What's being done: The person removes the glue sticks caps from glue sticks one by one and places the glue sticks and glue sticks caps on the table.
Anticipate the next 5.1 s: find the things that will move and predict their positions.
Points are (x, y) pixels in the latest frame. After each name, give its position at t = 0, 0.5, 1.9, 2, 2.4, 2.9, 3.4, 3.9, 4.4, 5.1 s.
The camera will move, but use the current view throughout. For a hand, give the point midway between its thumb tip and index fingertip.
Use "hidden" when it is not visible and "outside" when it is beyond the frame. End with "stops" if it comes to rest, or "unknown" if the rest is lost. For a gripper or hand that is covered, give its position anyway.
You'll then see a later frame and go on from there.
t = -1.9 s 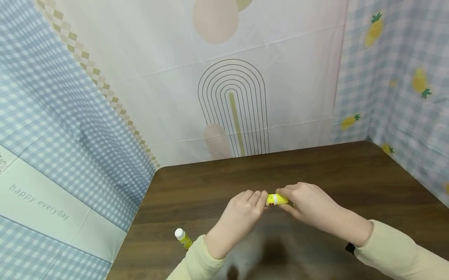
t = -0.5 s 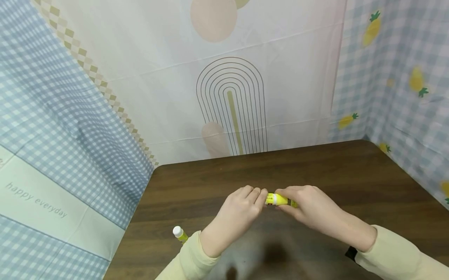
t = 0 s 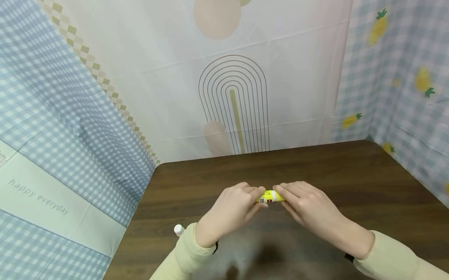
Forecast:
yellow glue stick with red logo: (265, 197) (264, 196) (270, 199) (270, 199) (266, 200) (261, 202) stops
yellow glue stick cap: (280, 196) (280, 196) (285, 200) stops
right hand: (279, 195) (277, 194) (278, 202) (279, 205) (278, 200) (277, 196) (279, 205) stops

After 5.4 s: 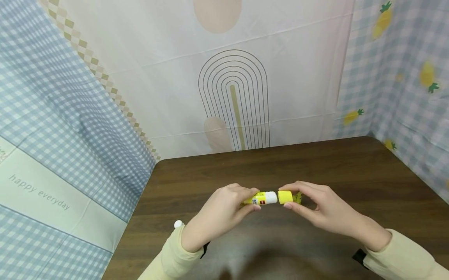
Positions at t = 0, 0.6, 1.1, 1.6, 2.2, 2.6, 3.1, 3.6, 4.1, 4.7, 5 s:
yellow glue stick with red logo: (260, 198) (255, 198) (253, 198) (253, 199) (253, 195) (252, 191) (225, 176) (189, 168) (176, 182) (179, 202) (180, 204)
yellow glue stick cap: (286, 197) (306, 186) (334, 171) (334, 187) (341, 202) stops
left hand: (262, 202) (255, 202) (254, 202) (254, 202) (255, 198) (253, 193) (229, 179) (196, 171) (180, 183) (184, 201) (184, 203)
right hand: (284, 199) (306, 190) (331, 174) (332, 188) (339, 202) stops

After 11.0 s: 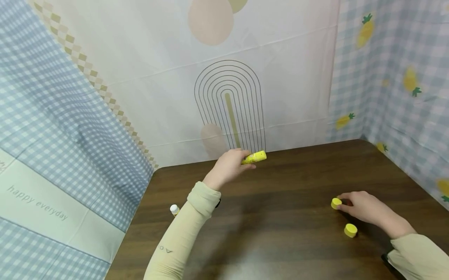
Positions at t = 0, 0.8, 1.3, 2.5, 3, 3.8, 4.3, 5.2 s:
slim yellow glue stick: (250, 159) (255, 162) (261, 168) (263, 172) (263, 173) (262, 173) (258, 173) (257, 174)
small yellow glue stick cap: (262, 156) (265, 161) (271, 167) (274, 172) stops
left hand: (255, 165) (255, 166) (260, 172) (261, 178) stops
right hand: (338, 203) (320, 183) (272, 167) (272, 174) (273, 176) (271, 174) stops

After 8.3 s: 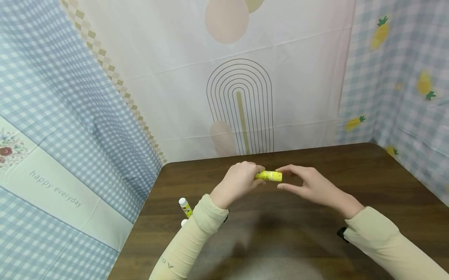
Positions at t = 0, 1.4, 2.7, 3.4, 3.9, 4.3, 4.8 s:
slim yellow glue stick: (265, 175) (266, 175) (264, 177) (266, 180) (265, 180) (261, 181) (256, 182)
small yellow glue stick cap: (278, 177) (280, 177) (279, 178) (281, 180) (281, 180) (287, 175) (310, 165)
left hand: (266, 179) (267, 180) (266, 182) (267, 184) (266, 185) (261, 186) (257, 186)
right hand: (279, 179) (283, 179) (282, 180) (284, 182) (284, 182) (290, 178) (311, 166)

